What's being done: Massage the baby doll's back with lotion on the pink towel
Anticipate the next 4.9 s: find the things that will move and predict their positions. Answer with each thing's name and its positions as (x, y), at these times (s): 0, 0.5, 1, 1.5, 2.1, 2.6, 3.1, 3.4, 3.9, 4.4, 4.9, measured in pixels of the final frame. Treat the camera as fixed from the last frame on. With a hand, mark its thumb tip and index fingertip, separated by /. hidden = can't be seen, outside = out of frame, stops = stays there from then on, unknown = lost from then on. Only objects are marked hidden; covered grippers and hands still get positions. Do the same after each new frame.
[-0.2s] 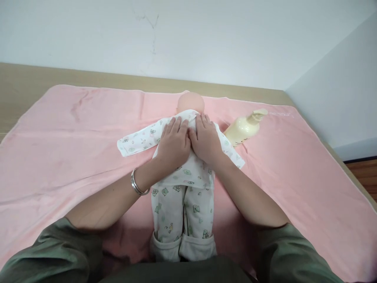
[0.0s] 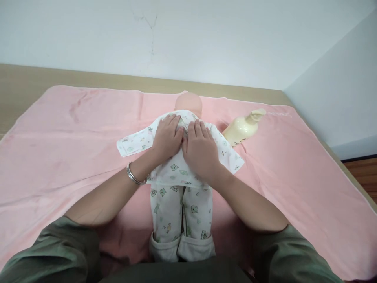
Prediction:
left hand: (181, 126)/(180, 116) (185, 132)/(184, 122) (184, 130)/(182, 122) (177, 123)/(181, 125) (184, 131)/(183, 123) (181, 125)/(183, 119) (182, 132)/(183, 120) (181, 126)/(182, 118) (185, 131)/(183, 120) (184, 128)/(180, 118) (179, 124)/(181, 118)
right hand: (185, 136)/(191, 120) (191, 128)/(195, 115) (190, 127)/(192, 119) (188, 134)/(191, 123) (189, 129)/(192, 117) (187, 132)/(187, 120) (187, 131)/(191, 114) (187, 135)/(188, 120) (190, 128)/(191, 114) (190, 128)/(191, 116) (188, 144)/(187, 127)

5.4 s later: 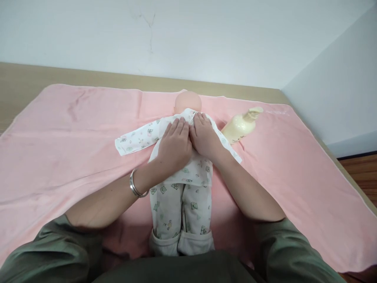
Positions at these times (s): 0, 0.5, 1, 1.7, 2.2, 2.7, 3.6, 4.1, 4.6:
left hand: (187, 136)/(187, 122) (180, 125)/(177, 115) (182, 129)/(178, 118) (184, 130)/(176, 119) (184, 129)/(180, 118) (181, 125)/(180, 114) (183, 127)/(182, 116) (184, 129)/(181, 117) (182, 123)/(182, 117)
right hand: (191, 125)/(194, 113) (185, 132)/(185, 118) (188, 128)/(192, 116) (190, 125)/(193, 112) (190, 127)/(189, 115) (187, 135)/(187, 120) (189, 127)/(191, 114) stops

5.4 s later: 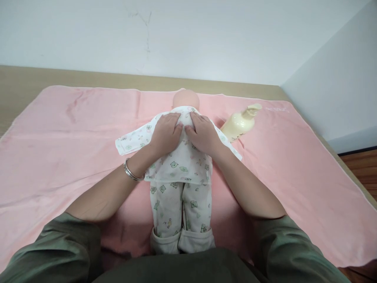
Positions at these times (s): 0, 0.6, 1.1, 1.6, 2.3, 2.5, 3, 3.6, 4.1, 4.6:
left hand: (180, 121)/(181, 114) (181, 126)/(180, 116) (178, 120)/(181, 118) (182, 125)/(181, 114) (184, 124)/(183, 116) (181, 123)/(180, 113) (183, 123)/(184, 116) (181, 123)/(183, 120) (185, 130)/(185, 115) (181, 123)/(181, 113)
right hand: (188, 124)/(187, 114) (188, 125)/(187, 118) (181, 132)/(184, 118) (189, 122)/(189, 119) (189, 124)/(188, 120) (186, 126)/(188, 118) (191, 120)/(189, 122) (185, 126)/(183, 117) (189, 121)/(188, 115) (187, 127)/(188, 113)

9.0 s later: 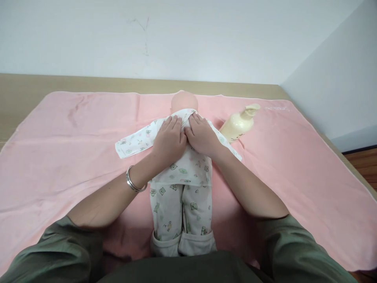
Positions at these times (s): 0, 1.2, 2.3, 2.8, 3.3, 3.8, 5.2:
right hand: (187, 126)/(188, 115) (185, 126)/(185, 115) (187, 126)/(186, 115) (184, 132)/(183, 119) (184, 133)/(186, 123) (184, 131)/(191, 121) (184, 125)/(194, 124)

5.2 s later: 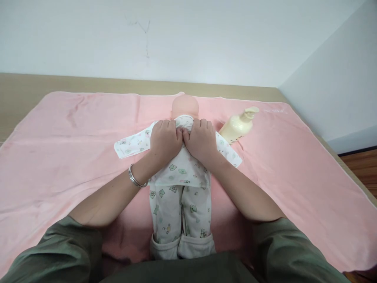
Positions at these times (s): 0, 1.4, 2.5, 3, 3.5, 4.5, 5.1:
left hand: (177, 127)/(177, 131) (178, 125)/(179, 123) (179, 127)/(178, 122) (178, 126)/(176, 123) (178, 126)/(175, 125) (175, 126)/(178, 120) (175, 127)/(179, 121)
right hand: (184, 127)/(193, 126) (182, 137)/(188, 122) (185, 133)/(191, 120) (186, 129)/(192, 127) (185, 128)/(193, 127) (184, 129)/(177, 118) (187, 126)/(182, 111)

